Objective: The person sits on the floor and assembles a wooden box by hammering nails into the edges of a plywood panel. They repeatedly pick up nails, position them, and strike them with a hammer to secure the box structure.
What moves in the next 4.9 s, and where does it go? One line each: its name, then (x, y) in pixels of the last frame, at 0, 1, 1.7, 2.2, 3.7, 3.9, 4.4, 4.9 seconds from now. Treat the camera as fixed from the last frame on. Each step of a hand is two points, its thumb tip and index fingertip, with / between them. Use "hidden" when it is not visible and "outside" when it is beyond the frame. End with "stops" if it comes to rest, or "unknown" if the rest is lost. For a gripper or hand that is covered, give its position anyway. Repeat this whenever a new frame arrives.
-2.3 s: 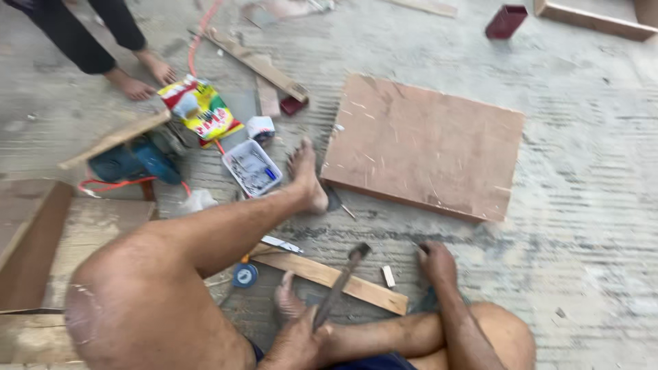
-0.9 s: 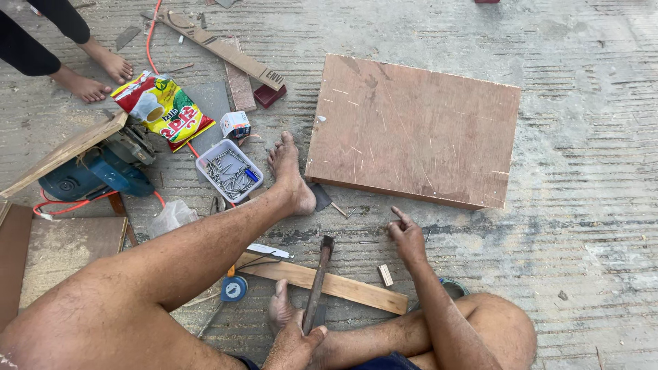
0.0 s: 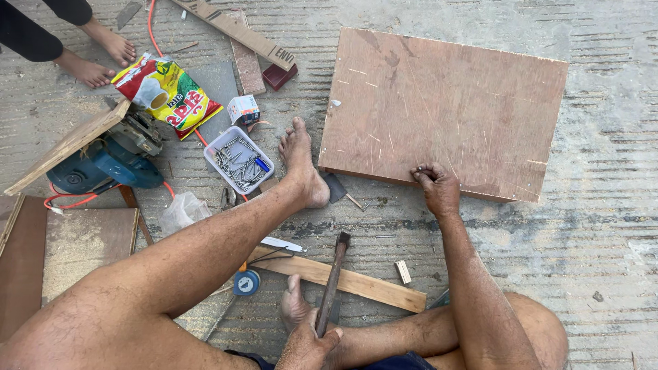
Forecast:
claw hammer: (332, 283) (384, 207) (368, 189) (382, 191) (362, 185) (283, 239) (327, 258) (367, 215)
left hand: (297, 122)/(288, 132) (305, 119)/(292, 132) (307, 115)/(293, 129) (314, 122)/(311, 135) (347, 231)/(340, 239) (326, 183)/(338, 155) (315, 124)/(321, 142) (321, 120)/(352, 138)
right hand: (416, 173)/(417, 169) (409, 179)/(419, 163) (437, 177)/(448, 157) (437, 180)/(451, 158) (429, 186)/(443, 162) stops

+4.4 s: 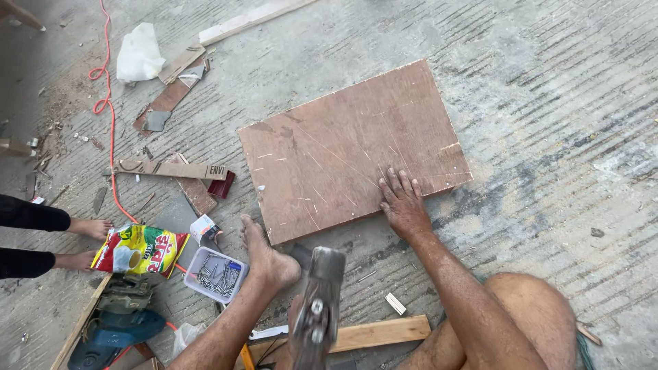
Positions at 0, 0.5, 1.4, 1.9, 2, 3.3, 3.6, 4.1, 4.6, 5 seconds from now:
claw hammer: (314, 324) (326, 268) (334, 295) (331, 255) (330, 251) (323, 255) (301, 248) (277, 244) (247, 205) (252, 211)
left hand: (243, 219)/(265, 225) (243, 215)/(282, 211) (231, 222)/(243, 226) (240, 217)/(263, 216) (243, 217)/(272, 216) (251, 215)/(278, 206) (250, 214)/(283, 210) (263, 222)/(279, 227) (268, 218)/(262, 223) (275, 227)/(267, 225)
right hand: (380, 204)/(381, 180) (380, 207)/(379, 182) (364, 230)/(347, 208) (378, 221)/(367, 199) (379, 220)/(367, 198) (381, 224)/(366, 200) (379, 220)/(364, 195) (402, 190)/(421, 155) (443, 174)/(464, 161) (458, 204)/(486, 191)

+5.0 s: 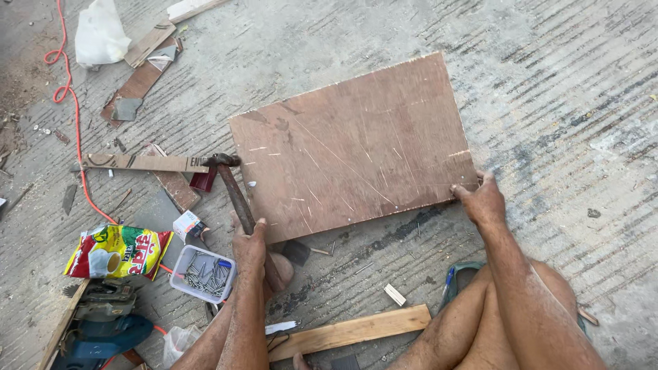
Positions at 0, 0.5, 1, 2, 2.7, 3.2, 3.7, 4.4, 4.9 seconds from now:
claw hammer: (239, 203) (246, 206) (326, 264) (307, 255) (339, 265) (361, 263) (362, 241) (352, 323) (411, 250)
left hand: (264, 220)/(255, 218) (271, 230)/(237, 215) (236, 212)/(283, 202) (239, 207)/(283, 204) (241, 212)/(281, 205) (242, 215)/(281, 206) (250, 211)/(285, 204) (241, 221)/(285, 214) (398, 266)/(392, 272)
right hand: (454, 189)/(481, 174) (445, 185)/(475, 157) (376, 189)/(388, 159) (372, 192)/(384, 162) (397, 207)/(428, 161) (432, 195)/(474, 157) (427, 200)/(470, 162) (450, 186)/(469, 149) (461, 177)/(463, 171)

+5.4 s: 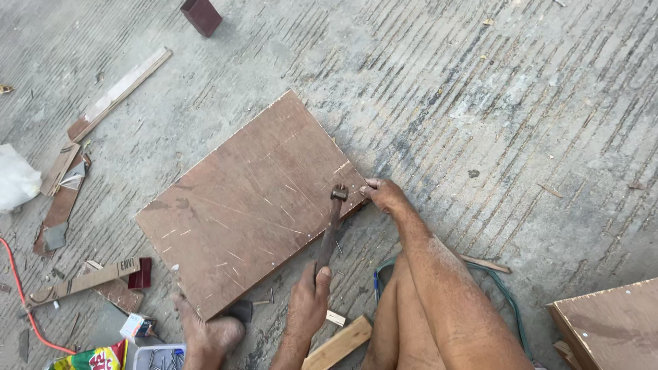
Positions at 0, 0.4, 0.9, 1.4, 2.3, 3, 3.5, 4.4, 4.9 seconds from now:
claw hammer: (329, 236) (325, 240) (328, 242) (328, 239) (317, 306) (329, 352) outside outside outside
small steel nail: hidden hidden hidden hidden hidden hidden hidden (277, 287) (260, 270)
left hand: (325, 271)/(322, 268) (323, 267)/(314, 263) (323, 261)/(311, 262) (324, 265)/(312, 267) (153, 304)/(183, 282) (148, 316)/(171, 312) (139, 327)/(168, 317) (139, 322)/(164, 312) (141, 319)/(169, 308)
right hand: (357, 191)/(361, 183) (355, 192)/(360, 184) (357, 192)/(363, 186) (355, 191)/(361, 185) (354, 180)/(361, 172) (358, 190)/(360, 169) (296, 284)/(292, 280) (277, 284)/(276, 278) (260, 270)/(258, 265)

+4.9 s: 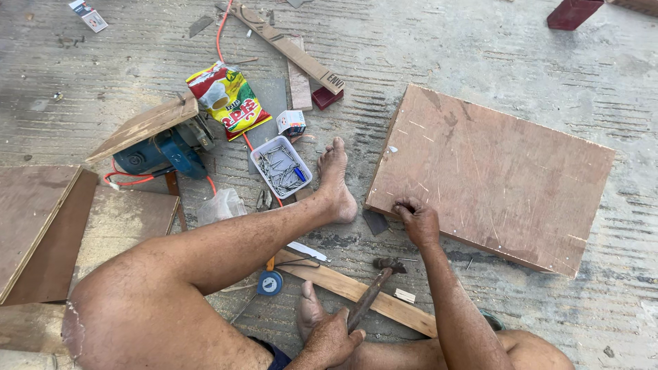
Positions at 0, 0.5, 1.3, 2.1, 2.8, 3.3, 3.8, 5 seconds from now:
claw hammer: (367, 297) (367, 299) (366, 295) (365, 241) (362, 239) (352, 241) (348, 233) (352, 235)
left hand: (339, 139)/(333, 149) (337, 139)/(332, 151) (338, 139)/(330, 148) (344, 140)/(330, 154) (345, 138)/(331, 150) (351, 138)/(338, 153) (355, 136)/(378, 154) (358, 136)/(367, 147)
right hand: (398, 207)/(399, 202) (398, 207)/(399, 202) (394, 208)/(397, 203) (389, 213)/(400, 194) (398, 206)/(403, 190) (418, 199)/(434, 179) stops

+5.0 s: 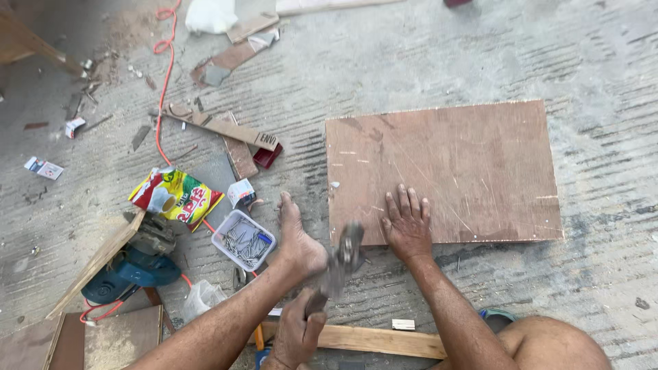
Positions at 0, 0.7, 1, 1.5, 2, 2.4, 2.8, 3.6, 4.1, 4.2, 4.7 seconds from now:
claw hammer: (332, 277) (345, 324) stops
plywood box with top panel: (443, 175) (443, 175) (442, 173) (456, 173) (462, 168) (465, 181) (471, 188) (437, 158) (483, 171) (484, 174) (488, 174)
left hand: (284, 192)/(307, 192) (287, 204)/(273, 200) (286, 196)/(286, 206) (282, 194)/(281, 202) (329, 212)/(284, 197) (290, 195)/(280, 200) (339, 187)/(332, 174) (337, 189)/(328, 190) (271, 197)/(273, 210) (271, 197)/(274, 211) (274, 196)/(277, 206)
right hand: (384, 216)/(390, 192) (401, 252)/(405, 218) (424, 269)/(445, 243) (457, 264)/(465, 251) (453, 262)/(465, 248) (480, 249)/(483, 240) (459, 257)/(495, 251) (426, 179)/(449, 151) (436, 220)/(454, 186) (441, 222)/(454, 189) (450, 223)/(458, 195)

